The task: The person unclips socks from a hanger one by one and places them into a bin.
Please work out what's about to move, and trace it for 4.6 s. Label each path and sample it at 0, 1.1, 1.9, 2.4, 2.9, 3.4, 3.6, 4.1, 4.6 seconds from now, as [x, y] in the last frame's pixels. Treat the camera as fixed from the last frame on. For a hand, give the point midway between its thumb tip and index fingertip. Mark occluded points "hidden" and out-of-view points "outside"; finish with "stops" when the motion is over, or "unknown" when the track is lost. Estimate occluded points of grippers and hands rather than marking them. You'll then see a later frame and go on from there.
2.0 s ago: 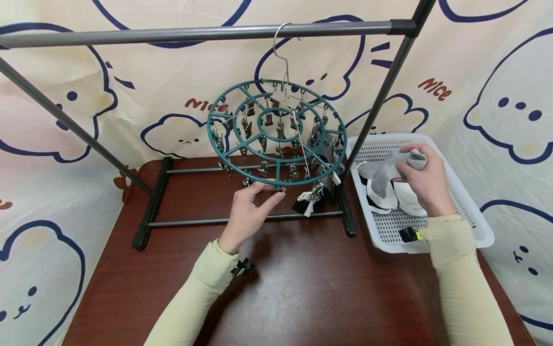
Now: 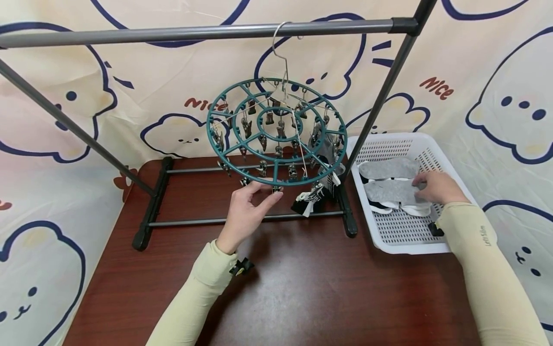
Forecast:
black and white checkered sock: [309, 199] [309, 199] [309, 199] [295, 209] [299, 233] [301, 234] [301, 236] stops
left hand: [276, 190] [267, 188] [255, 179] [259, 187] [269, 200] [287, 209] [289, 198] [296, 195] [298, 197]
right hand: [410, 190] [381, 177] [305, 195] [293, 211] [294, 221] [287, 220] stops

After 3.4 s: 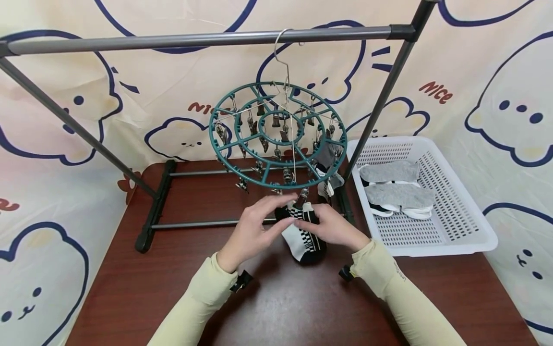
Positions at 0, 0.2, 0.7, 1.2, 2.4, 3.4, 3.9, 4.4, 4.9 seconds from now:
black and white checkered sock: [302, 234] [302, 236] [302, 237] [301, 238] [310, 245] [387, 185] [384, 182] [380, 186] [380, 188]
left hand: [289, 210] [291, 199] [298, 197] [299, 199] [293, 193] [284, 190] stops
right hand: [288, 221] [287, 222] [286, 223] [286, 222] [294, 233] [377, 171] [371, 169] [364, 167] [368, 172]

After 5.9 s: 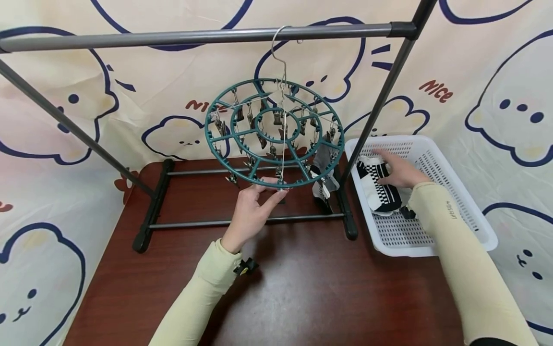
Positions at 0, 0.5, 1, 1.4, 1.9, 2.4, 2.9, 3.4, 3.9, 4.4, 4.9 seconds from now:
black and white checkered sock: [323, 188] [323, 188] [323, 188] [323, 188] [323, 188] [323, 188] [323, 188] [323, 188] [311, 200] [315, 205] [322, 214]
left hand: [279, 188] [280, 190] [279, 189] [279, 188] [278, 188] [275, 187] [270, 185] [265, 192] [280, 209] [269, 185] [252, 178]
right hand: [368, 166] [367, 172] [369, 177] [369, 179] [373, 171] [356, 180] [325, 199] [312, 194] [304, 192] [309, 197] [314, 203]

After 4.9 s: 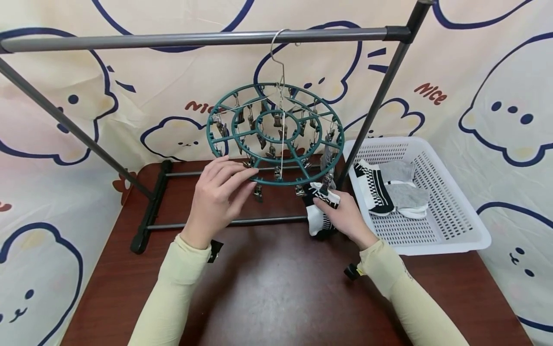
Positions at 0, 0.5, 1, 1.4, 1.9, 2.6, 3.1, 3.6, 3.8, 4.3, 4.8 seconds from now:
black and white checkered sock: [320, 211] [312, 222] [308, 228] [313, 229] [315, 231] [314, 236] [312, 236] [313, 236] [313, 236] [315, 239] [322, 242]
left hand: [251, 177] [235, 165] [241, 171] [297, 220] [304, 197] [313, 190] [313, 195] [313, 193] [312, 192] [311, 189] [308, 188]
right hand: [312, 203] [301, 214] [296, 216] [296, 213] [297, 215] [297, 222] [296, 221] [296, 222] [295, 222] [297, 228] [303, 228]

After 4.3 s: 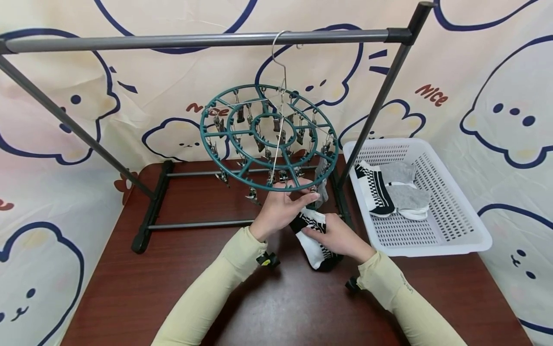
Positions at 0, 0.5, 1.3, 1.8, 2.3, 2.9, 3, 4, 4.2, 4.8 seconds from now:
black and white checkered sock: [315, 239] [322, 243] [349, 226] [373, 210] [397, 195] [413, 182] [413, 182] [405, 188] stops
right hand: [298, 229] [304, 229] [330, 212] [355, 191] [380, 172] [393, 162] [394, 162] [387, 173] [386, 173] [391, 173]

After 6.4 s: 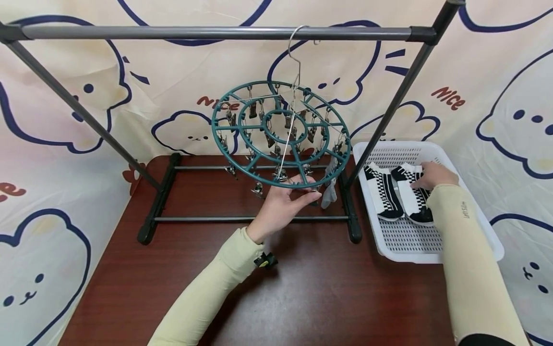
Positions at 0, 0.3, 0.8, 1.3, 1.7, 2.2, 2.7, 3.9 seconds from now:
round teal clip hanger: [282, 133] [281, 133] [282, 133] [288, 136] [292, 137] [292, 137] [297, 137] [299, 138]
left hand: [313, 190] [314, 190] [314, 190] [317, 200] [325, 236] [239, 162] [239, 163] [231, 158]
right hand: [413, 178] [416, 178] [413, 184] [412, 185] [412, 184] [410, 168] [364, 146] [350, 158]

